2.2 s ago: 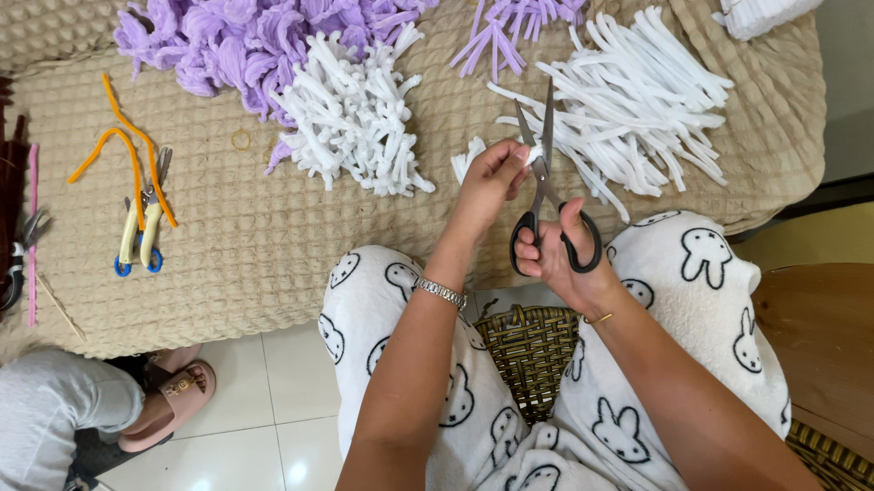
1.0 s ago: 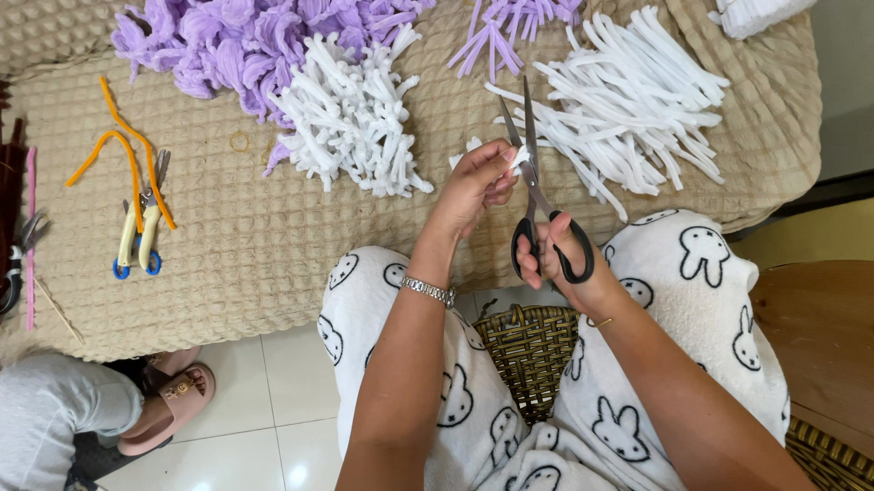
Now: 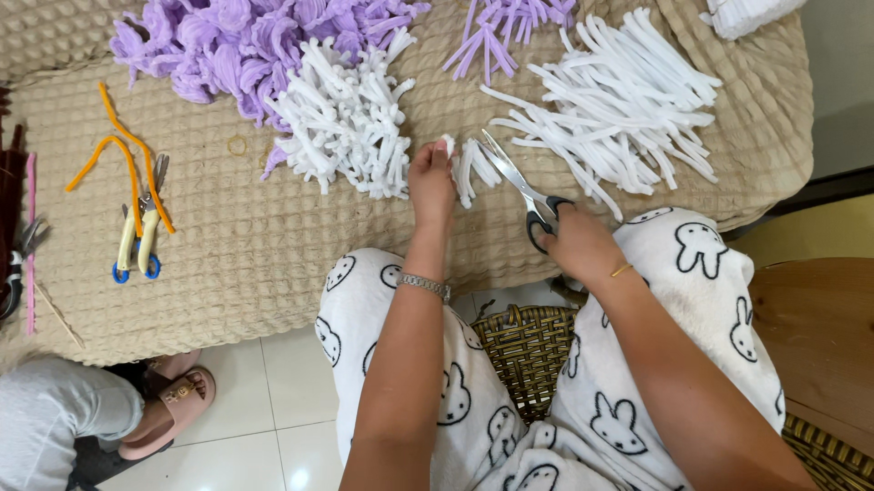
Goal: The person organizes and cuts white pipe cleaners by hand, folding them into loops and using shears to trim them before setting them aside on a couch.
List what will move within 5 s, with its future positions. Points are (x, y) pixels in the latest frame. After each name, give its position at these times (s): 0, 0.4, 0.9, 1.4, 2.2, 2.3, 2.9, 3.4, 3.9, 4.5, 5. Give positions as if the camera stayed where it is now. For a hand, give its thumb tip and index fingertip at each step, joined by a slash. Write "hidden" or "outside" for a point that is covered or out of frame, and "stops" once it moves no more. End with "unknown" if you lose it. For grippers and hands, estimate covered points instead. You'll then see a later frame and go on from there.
small bunch of short white pipe cleaners: (447, 147) (452, 153) (460, 158) (472, 162) (443, 157) (443, 157) (447, 156) (466, 156) (480, 159) (506, 164) (503, 166)
left hand: (441, 144)/(454, 151) (447, 160)/(448, 154) (468, 161)/(464, 151) (467, 181)/(456, 166) (446, 173)/(427, 144) (447, 173)/(428, 145) (451, 168)/(435, 148) (470, 175)/(478, 165) (476, 170)/(475, 159) (508, 178)/(503, 160) (509, 170)/(500, 154)
right hand: (542, 237)/(562, 214) (551, 204)/(563, 188) (537, 193)/(535, 179) (496, 209)/(475, 183) (514, 187)/(506, 176) (514, 187)/(506, 178) (524, 183)/(519, 169) (520, 189)/(507, 170) (518, 184)/(512, 169) (513, 169)/(516, 149) (509, 176)/(509, 156)

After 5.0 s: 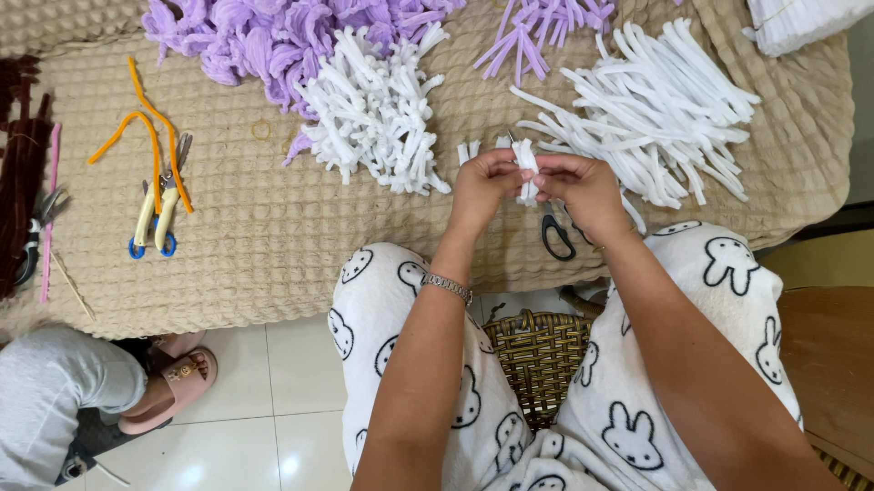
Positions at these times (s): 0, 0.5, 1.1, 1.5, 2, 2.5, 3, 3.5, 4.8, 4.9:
small bunch of short white pipe cleaners: (526, 169) (526, 171) (529, 182) (529, 212) (544, 177) (542, 172) (541, 155) (509, 153) (496, 153) (499, 154)
left hand: (531, 174)/(523, 157) (532, 176)/(529, 168) (536, 188)/(535, 179) (525, 216)/(527, 203) (550, 185)/(538, 201) (536, 183)/(532, 206) (543, 183)/(527, 156) (509, 144)/(511, 139) (507, 146)/(501, 146) (510, 146)/(504, 146)
right hand: (532, 180)/(533, 159) (532, 178)/(539, 160) (539, 172)/(541, 156) (530, 203)/(531, 189) (542, 161)/(551, 163) (546, 158)/(564, 158) (565, 134)/(576, 161) (523, 160)/(527, 180) (530, 164)/(540, 158) (530, 163)/(537, 157)

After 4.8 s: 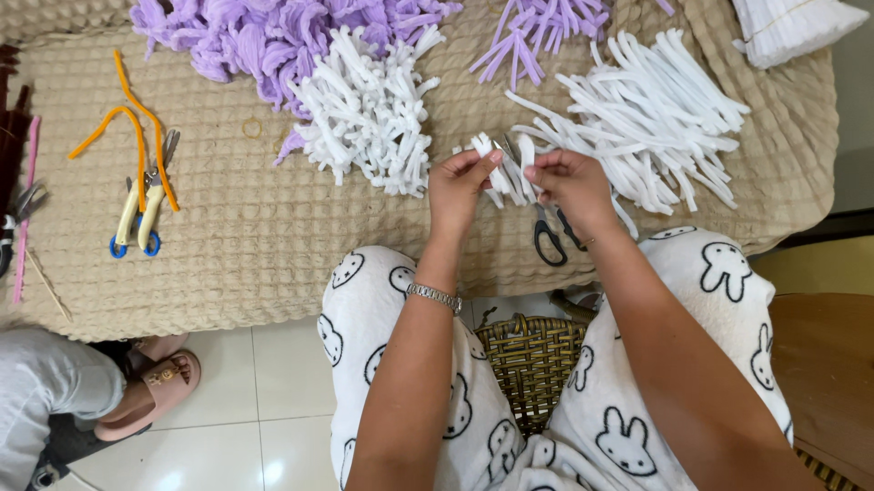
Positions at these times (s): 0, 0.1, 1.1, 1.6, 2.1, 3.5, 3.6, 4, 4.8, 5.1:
small bunch of short white pipe cleaners: (490, 158) (494, 159) (513, 161) (516, 166) (497, 150) (507, 154) (504, 155) (505, 159) (482, 147) (462, 146)
single short white pipe cleaner: hidden hidden hidden hidden hidden (483, 137) (481, 137) (487, 258) stops
left hand: (502, 151)/(496, 152) (505, 152)/(499, 151) (523, 166)/(517, 159) (523, 173)/(521, 169) (510, 157)/(504, 151) (515, 153)/(497, 121) (512, 154)/(495, 123) (511, 154)/(497, 122) (493, 150)/(481, 129) (469, 146)/(459, 128)
right hand: (525, 170)/(534, 164) (525, 169)/(531, 163) (516, 182)/(522, 174) (524, 166)/(527, 150) (565, 136)/(563, 137) (527, 162)/(528, 153) (518, 168)/(524, 155) (514, 174)/(521, 161) (520, 191)/(514, 186) (482, 264)/(481, 254)

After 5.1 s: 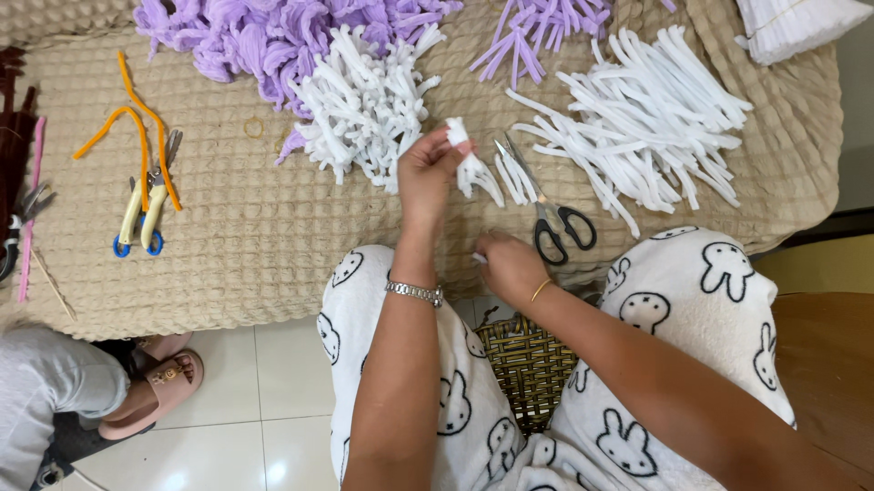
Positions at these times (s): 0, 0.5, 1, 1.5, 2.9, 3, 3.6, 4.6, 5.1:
black-handled scissors: (539, 202) (539, 202) (539, 202) (539, 202) (539, 202) (539, 202) (539, 202) (666, 122) outside
small bunch of short white pipe cleaners: (462, 145) (498, 181) (519, 180) (523, 194) (516, 177) (516, 177) (528, 180) (479, 158) (499, 158)
single short white pipe cleaner: (479, 258) (532, 205) hidden hidden hidden hidden hidden hidden hidden
left hand: (469, 145)/(459, 126) (505, 186)/(503, 159) (531, 190)/(525, 165) (537, 202)/(535, 181) (521, 176)/(514, 157) (519, 173)/(512, 155) (528, 182)/(535, 177) (479, 155)/(493, 158) (496, 155)/(511, 157)
right hand: (483, 263)/(482, 253) (525, 182)/(526, 161) (527, 178)/(531, 156) (542, 186)/(532, 148) (538, 158)/(535, 150) (538, 157)/(537, 151) (544, 163)/(537, 150) (655, 135)/(667, 144) (539, 177)/(546, 152)

